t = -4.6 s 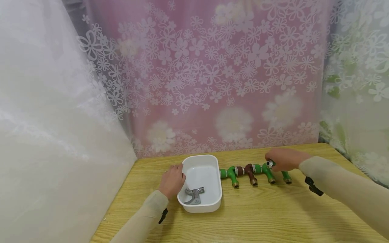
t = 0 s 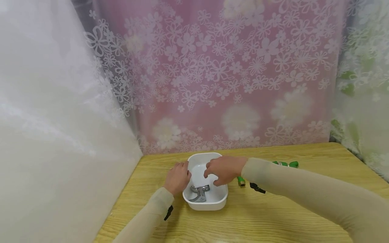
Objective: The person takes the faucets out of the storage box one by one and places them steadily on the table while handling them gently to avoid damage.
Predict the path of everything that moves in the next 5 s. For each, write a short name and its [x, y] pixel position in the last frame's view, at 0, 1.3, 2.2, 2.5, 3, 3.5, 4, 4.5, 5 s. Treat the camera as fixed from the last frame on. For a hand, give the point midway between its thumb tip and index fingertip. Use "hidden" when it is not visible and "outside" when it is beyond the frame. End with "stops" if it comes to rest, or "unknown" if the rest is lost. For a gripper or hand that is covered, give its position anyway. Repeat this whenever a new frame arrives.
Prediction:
silver metal faucet: [200, 193] [198, 195] [205, 187] [209, 182] [222, 173] [240, 168] [259, 163] [272, 160] [284, 157]
right hand: [213, 182] [204, 199] [213, 191] [216, 186] [228, 178] [245, 172] [262, 168] [274, 166] [286, 162]

